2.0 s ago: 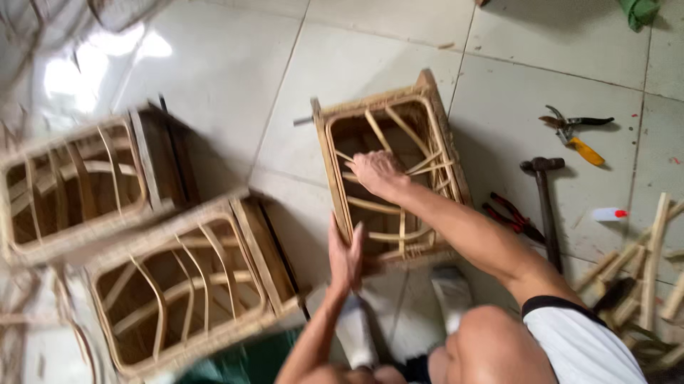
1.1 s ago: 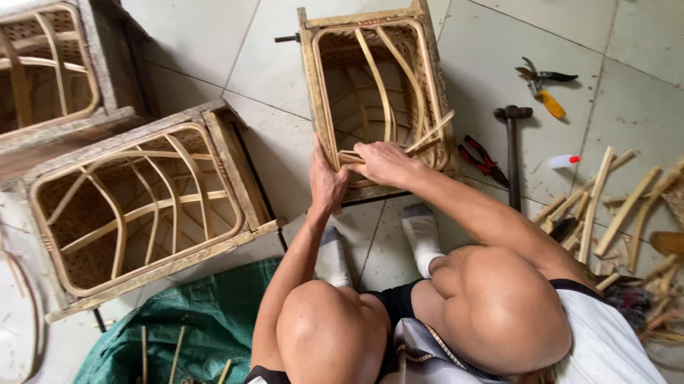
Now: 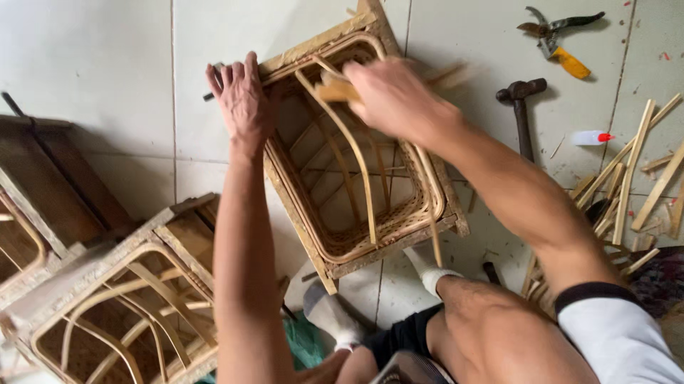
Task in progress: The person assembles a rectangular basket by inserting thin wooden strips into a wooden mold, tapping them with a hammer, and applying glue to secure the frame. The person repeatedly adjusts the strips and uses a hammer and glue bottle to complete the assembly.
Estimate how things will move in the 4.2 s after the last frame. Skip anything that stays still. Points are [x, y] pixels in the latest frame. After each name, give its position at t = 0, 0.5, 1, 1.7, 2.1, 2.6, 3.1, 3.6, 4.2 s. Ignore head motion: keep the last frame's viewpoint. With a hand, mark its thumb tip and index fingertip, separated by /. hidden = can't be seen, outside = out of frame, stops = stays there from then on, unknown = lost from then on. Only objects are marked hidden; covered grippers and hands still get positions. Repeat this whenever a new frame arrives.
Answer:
wooden mold with woven basket: [342, 149] [346, 149] [330, 159] [331, 151] [334, 157] [345, 146] [343, 139] [336, 142] [336, 142]
bunch of curved bamboo strips: [390, 85] [380, 109] [359, 85] [587, 204] [562, 182] stops
bunch of long bamboo strips: hidden hidden hidden [342, 159] [342, 159] [342, 159] [324, 133] [325, 115] [193, 110]
left hand: [284, 79]/[253, 42] [285, 77]/[257, 45] [260, 83]/[254, 81] [261, 100]/[245, 79] [251, 100]/[245, 80] [287, 76]/[254, 46] [288, 77]/[255, 49] [262, 60]/[227, 36] [252, 146]/[246, 153]
right hand: [363, 93]/[362, 93] [345, 109]/[331, 85] [361, 89]/[352, 68] [574, 173]/[592, 173] [510, 174]/[526, 169] [345, 105]/[335, 86] [319, 122]/[315, 90] [322, 121]/[319, 113] [308, 139]/[296, 114]

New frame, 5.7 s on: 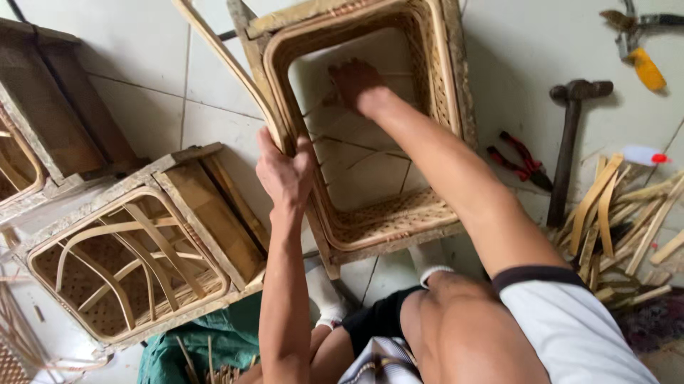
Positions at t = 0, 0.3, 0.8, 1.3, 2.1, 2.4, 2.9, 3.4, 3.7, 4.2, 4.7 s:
wooden mold with woven basket: [361, 128] [355, 135] [360, 127] [359, 131] [361, 117] [363, 114] [365, 128] stops
bunch of long bamboo strips: [244, 80] [250, 98] [247, 95] [248, 94] [245, 72] [247, 70] [211, 88] [384, 136] [401, 133] [415, 126] [393, 69]
bunch of short bamboo strips: [358, 112] [363, 119] [368, 129] [372, 130] [374, 139] [370, 140] [390, 81] [444, 100] [429, 101] [430, 113] [403, 68]
left hand: [300, 138]/[276, 129] [297, 138]/[273, 129] [299, 129]/[265, 121] [298, 124]/[275, 118] [298, 115]/[276, 107] [300, 114]/[274, 109] [245, 103]/[254, 92] [385, 128]/[411, 113] [387, 124]/[408, 131] [413, 130]/[441, 132] [435, 141]/[434, 142]
right hand: [319, 100]/[330, 70] [324, 106]/[342, 105] [355, 123]/[354, 122] [360, 134]/[352, 128] [362, 134]/[360, 135] [359, 151]/[359, 137] [366, 85]/[361, 98] [441, 46]/[407, 40] [411, 52]/[390, 45] [397, 83]/[386, 82] [380, 128]/[373, 94]

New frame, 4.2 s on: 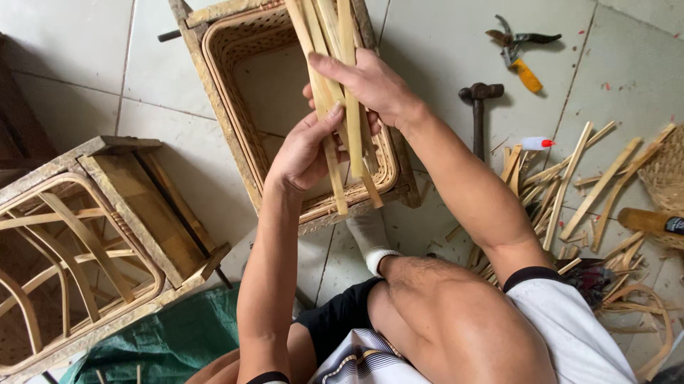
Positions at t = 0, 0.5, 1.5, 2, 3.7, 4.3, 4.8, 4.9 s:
ball-peen hammer: [479, 117] [479, 117] [479, 117] [479, 117] [479, 117] [452, 154] [463, 168] [467, 163]
bunch of long bamboo strips: [337, 96] [315, 52] [322, 104] [334, 116] outside hidden hidden hidden
bunch of short bamboo strips: [347, 85] [324, 52] [325, 107] [337, 114] outside hidden hidden hidden
thin bamboo strip: hidden hidden hidden hidden [458, 168] [416, 55] [379, 62] [381, 65]
left hand: [337, 105]/[362, 109] [361, 125]/[362, 129] [333, 131]/[342, 130] [334, 142]/[331, 125] [331, 26]/[320, 29] [418, 49]/[385, 69] [385, 66]/[356, 63] [385, 69]/[358, 64]
right hand: [319, 63]/[314, 73] [308, 103]/[302, 80] [314, 124]/[306, 124] [337, 116]/[335, 98] [524, 94]/[508, 100] [442, 168]/[465, 159] [466, 156]/[464, 163] [471, 149]/[466, 156]

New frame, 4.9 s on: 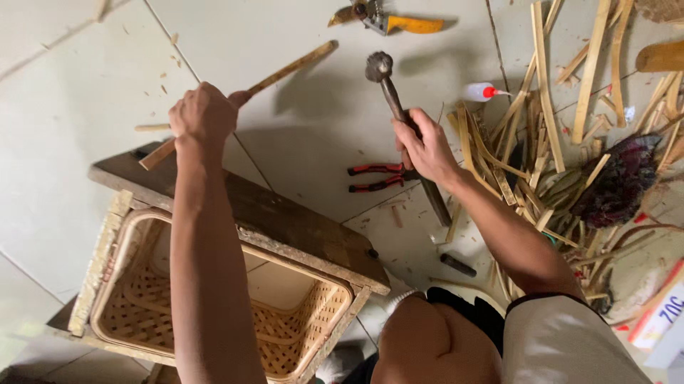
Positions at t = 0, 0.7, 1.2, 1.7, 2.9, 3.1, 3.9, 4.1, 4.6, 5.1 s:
ball-peen hammer: [404, 128] [380, 81] [377, 85] [413, 105] [391, 124] [391, 125] [392, 126] [395, 121] [391, 116] [392, 116]
thin bamboo strip: [240, 99] [242, 93] [231, 82] [248, 87] [258, 109] [261, 103] [259, 103] [258, 103] [256, 100] [253, 99]
left hand: [248, 98]/[219, 123] [245, 95]/[220, 121] [233, 76]/[211, 104] [257, 90]/[240, 95] [268, 107]/[248, 121] [267, 101]/[249, 116] [271, 102]/[247, 114] [271, 101]/[250, 116] [273, 95]/[249, 109] [275, 92]/[247, 109]
right hand: [395, 121]/[396, 127] [375, 83]/[377, 77] [370, 86]/[372, 87] [404, 103]/[405, 109] [388, 127]/[390, 119] [387, 126]/[388, 131] [389, 121]/[393, 118] [390, 119]/[394, 118] [387, 115]/[391, 111] [390, 114]/[394, 112]

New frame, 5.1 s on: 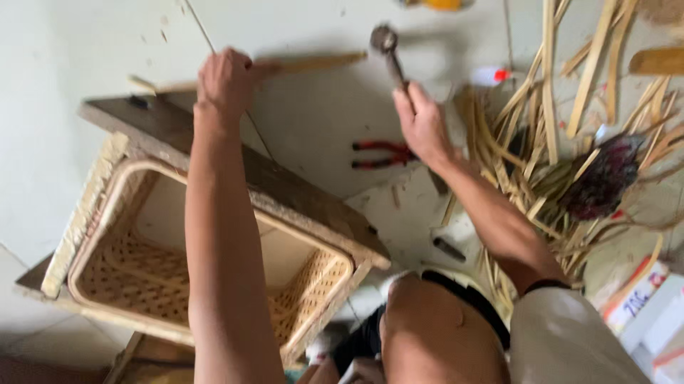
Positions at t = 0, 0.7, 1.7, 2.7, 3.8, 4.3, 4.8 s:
ball-peen hammer: [404, 96] [414, 107] [416, 129] [399, 142] hidden [397, 241] [391, 218]
thin bamboo strip: [256, 68] [285, 21] hidden hidden hidden hidden hidden
short flat bamboo strip: hidden hidden hidden [391, 206] [330, 224] [333, 227] [337, 224]
left hand: [282, 63]/[250, 79] [293, 50]/[259, 38] [183, 241]/[136, 207] [264, 281]/[252, 258] [328, 234]/[332, 234] [329, 240]/[332, 242] [333, 235]/[335, 239]
right hand: [398, 97]/[401, 96] [402, 97]/[400, 97] [405, 137]/[414, 116] [394, 229]/[406, 223] unknown

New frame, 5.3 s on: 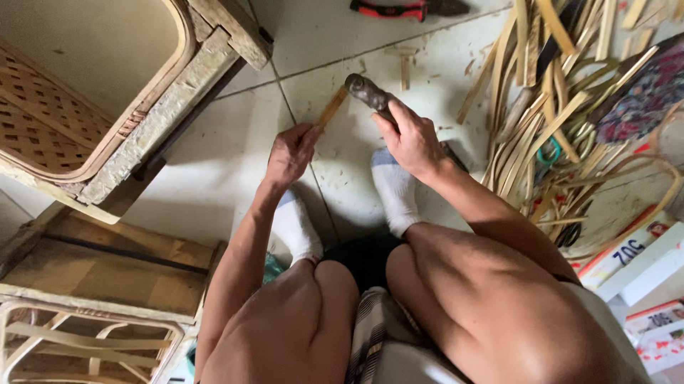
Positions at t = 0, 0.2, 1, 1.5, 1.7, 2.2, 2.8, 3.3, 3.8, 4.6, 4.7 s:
ball-peen hammer: [393, 115] [395, 116] [402, 102] [400, 123] [390, 123] [389, 128] [414, 112] [392, 140] [414, 140] stops
short flat bamboo strip: [323, 121] [321, 120] [320, 120] [300, 146] [302, 140] [309, 135] [298, 134] [285, 138] [252, 170] [251, 176] [251, 176]
curved bamboo strip: hidden hidden hidden hidden hidden hidden hidden hidden [542, 15] outside outside
left hand: [319, 130]/[320, 141] [317, 129]/[320, 136] [311, 127]/[321, 135] [317, 137]/[309, 140] [318, 135]/[310, 135] [316, 133]/[314, 135] [291, 133]/[287, 127] [281, 141]/[279, 132] [253, 159]/[250, 155] [240, 163]/[212, 154] [245, 162]/[220, 154]
right hand: [376, 110]/[382, 94] [378, 114]/[384, 96] [387, 100]/[394, 86] [387, 126]/[393, 102] [375, 126]/[378, 100] [378, 131]/[380, 110] [405, 118]/[414, 97] [380, 143]/[383, 120] [390, 132]/[401, 113] [522, 1]/outside [498, 19]/outside

